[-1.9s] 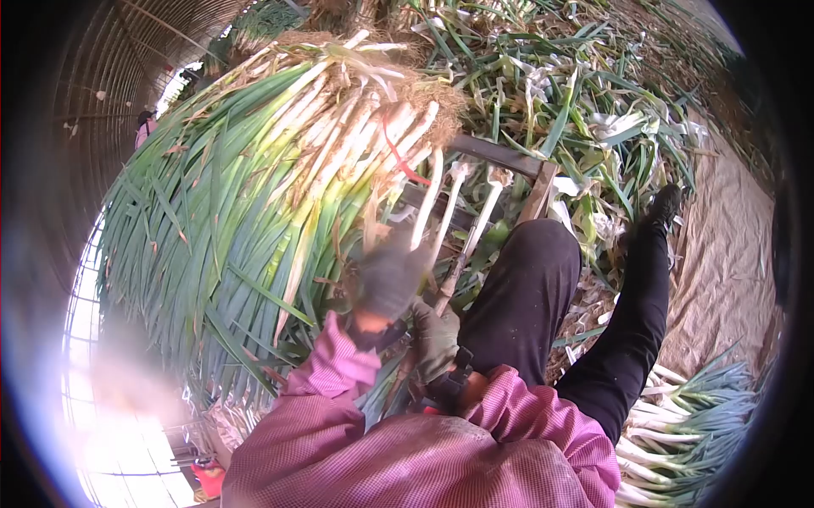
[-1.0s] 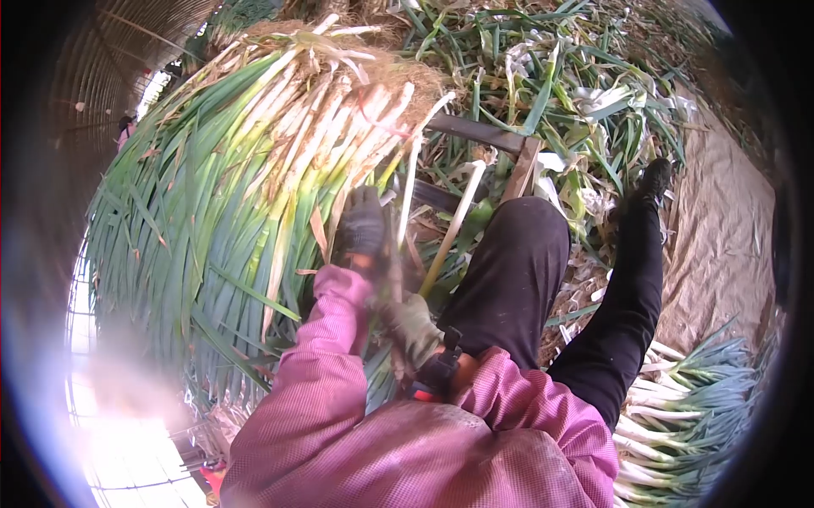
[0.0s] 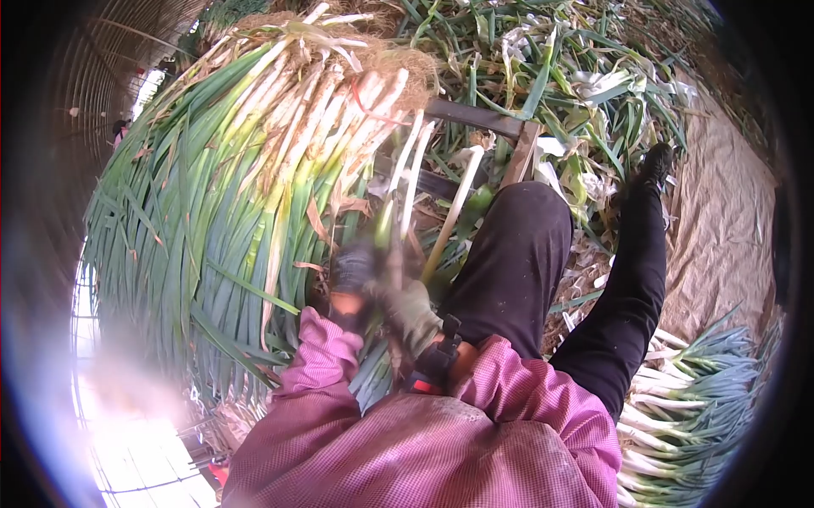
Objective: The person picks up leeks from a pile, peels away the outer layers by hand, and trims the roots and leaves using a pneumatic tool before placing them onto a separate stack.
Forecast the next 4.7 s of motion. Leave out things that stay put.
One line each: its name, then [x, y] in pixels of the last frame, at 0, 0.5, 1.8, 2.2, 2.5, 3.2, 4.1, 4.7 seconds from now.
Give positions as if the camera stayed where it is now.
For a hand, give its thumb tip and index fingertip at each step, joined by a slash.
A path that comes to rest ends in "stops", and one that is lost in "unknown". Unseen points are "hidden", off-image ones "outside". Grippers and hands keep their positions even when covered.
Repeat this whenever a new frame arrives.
pneumatic air gun: [394, 271] [394, 260] [411, 250] [406, 234] [409, 248] [416, 291] stops
pair of slim leeks: [390, 231] [379, 246] [382, 227] [231, 190] [270, 226] [202, 345] [191, 451] [267, 432]
left hand: [385, 261]/[378, 252] [368, 305]/[364, 304] [375, 268]/[367, 263] [169, 296]/[186, 263] [207, 435]/[212, 389] [151, 401]/[161, 394] [166, 462]/[169, 468] [347, 423]/[347, 422]
right hand: [372, 282]/[381, 292] [363, 277]/[371, 280] [393, 249]/[391, 249] [382, 260]/[397, 243] [397, 149]/outside [503, 31]/outside [587, 122]/[591, 110] [461, 235]/[469, 214]

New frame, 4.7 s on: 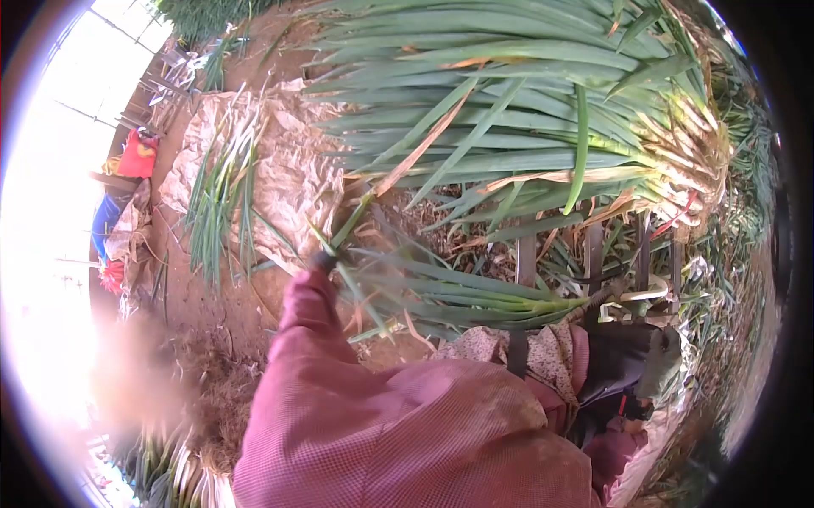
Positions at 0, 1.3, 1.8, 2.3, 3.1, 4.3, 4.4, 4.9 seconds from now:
pneumatic air gun: [593, 309] hidden hidden [619, 282] [643, 283] [652, 334] [650, 331] [644, 325]
left hand: [332, 255]/[329, 253] [416, 256]/[412, 250] [368, 219]/[361, 214] [357, 10]/outside [607, 68]/[599, 38] [585, 353]/[583, 327] [598, 374]/[595, 363] [615, 328]/[621, 319]
right hand: [662, 335]/[667, 331] [648, 403]/[648, 404] [654, 352]/[663, 346] [608, 284]/[629, 281] [646, 286]/[645, 284] [654, 347]/[649, 345] [653, 340]/[649, 340] [631, 335]/[630, 319]

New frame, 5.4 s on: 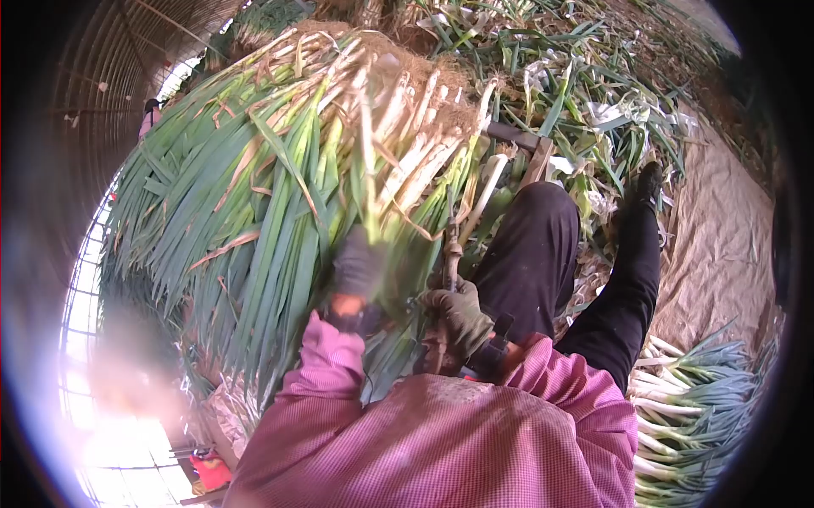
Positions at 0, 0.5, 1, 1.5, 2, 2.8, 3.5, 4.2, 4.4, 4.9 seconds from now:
pneumatic air gun: [452, 264] [441, 281] [454, 267] [457, 257] [451, 263] [446, 270] [458, 264] [448, 263] [449, 273] [459, 276]
thin leek with roots: hidden hidden hidden hidden hidden hidden hidden [426, 216] [414, 225] [410, 250]
left hand: [380, 241]/[366, 234] [416, 229]/[418, 225] [431, 245]/[426, 241] [415, 285]/[414, 286] [413, 296]/[409, 288] [411, 225]/[406, 222] [313, 92]/[292, 90] [420, 285]/[405, 267] [395, 265]/[384, 254] [409, 276]/[412, 282]
right hand: [425, 295]/[428, 281] [412, 319]/[420, 302] [424, 301]/[430, 291] [425, 285]/[429, 276] [424, 303]/[426, 289] [425, 310]/[429, 304] [436, 298]/[436, 298] [420, 308]/[426, 293] [423, 318]/[427, 303] [430, 324]/[432, 306]

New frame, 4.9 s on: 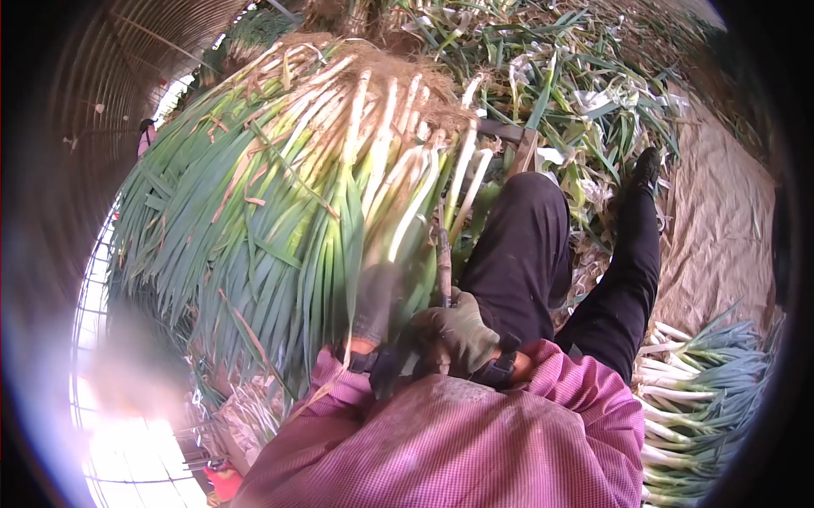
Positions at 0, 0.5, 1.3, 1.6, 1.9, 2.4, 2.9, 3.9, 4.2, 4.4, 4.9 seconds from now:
pneumatic air gun: [444, 269] [465, 235] [461, 239] [458, 224] [441, 247] [424, 293] [432, 289] [467, 249] [478, 220] [455, 240] [458, 230]
thin leek with roots: [397, 248] [445, 273] [441, 293] [362, 367] [170, 414] hidden hidden hidden hidden hidden hidden
thick leek with loose outer leaves: hidden hidden hidden hidden hidden hidden [420, 241] [448, 208] [443, 206] [438, 215] [440, 231]
left hand: [396, 273]/[400, 279] [429, 341]/[417, 338] [435, 338]/[424, 325] [358, 390]/[361, 384] [174, 418]/[171, 420] [377, 323]/[378, 317] [411, 250]/[409, 252] [445, 228]/[444, 222] [432, 250]/[432, 245] [425, 266]/[425, 264] [420, 289]/[429, 284]
right hand: [417, 318]/[420, 300] [433, 255]/[434, 254] [431, 268]/[433, 267] [432, 230]/[431, 238] [429, 244]/[426, 250] [396, 316]/[401, 316] [405, 325]/[407, 325] [433, 271]/[431, 273] [459, 224]/[455, 227] [428, 262]/[429, 257] [431, 247]/[432, 246]

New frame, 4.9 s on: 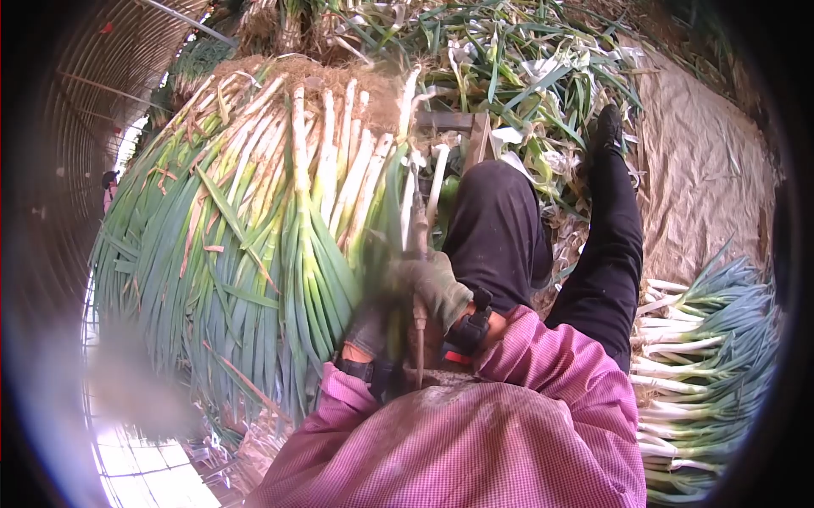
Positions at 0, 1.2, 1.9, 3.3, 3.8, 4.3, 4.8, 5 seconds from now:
pneumatic air gun: [418, 241] [410, 250] [406, 272] [409, 245] [435, 215] [403, 188] [407, 186] [416, 182]
thick leek with loose outer leaves: [403, 241] [396, 240] [378, 252] [403, 209] [393, 216] [400, 172] [395, 183] [396, 181]
left hand: [394, 305]/[403, 298] [397, 231]/[366, 209] [363, 335]/[362, 330] [371, 9]/[391, 23] [384, 199]/[357, 193] [370, 138]/[358, 136] [380, 22]/[369, 15] [409, 92]/[401, 84]
right hand: [393, 265]/[394, 263] [391, 284]/[392, 279] [387, 305]/[390, 296] [392, 281]/[391, 259] [411, 240]/[408, 246] [383, 200]/[387, 205] [389, 205]/[398, 208] [394, 198]/[400, 199]

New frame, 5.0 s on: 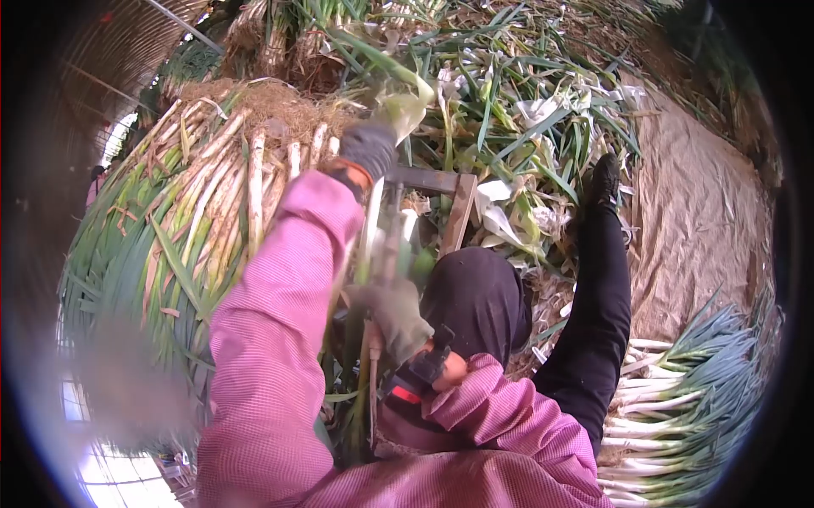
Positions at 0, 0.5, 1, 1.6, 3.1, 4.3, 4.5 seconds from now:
pneumatic air gun: [384, 269] [407, 269] [405, 299] [402, 318] [408, 279] [399, 264] [404, 275]
thick leek with loose outer leaves: [365, 248] [390, 193] [397, 245] [397, 231] [395, 235] [405, 228] [406, 229]
left hand: [386, 142]/[377, 132] [404, 216]/[395, 212] [391, 160]/[383, 160] [406, 229]/[390, 228] [401, 234]/[390, 229] [409, 226]/[400, 219] [413, 227]/[401, 218]
right hand: [356, 290]/[364, 288] [373, 292]/[371, 295] [372, 321]/[373, 325] [370, 341]/[372, 344] [372, 303]/[371, 301] [373, 289]/[367, 304] [378, 302]/[375, 315]

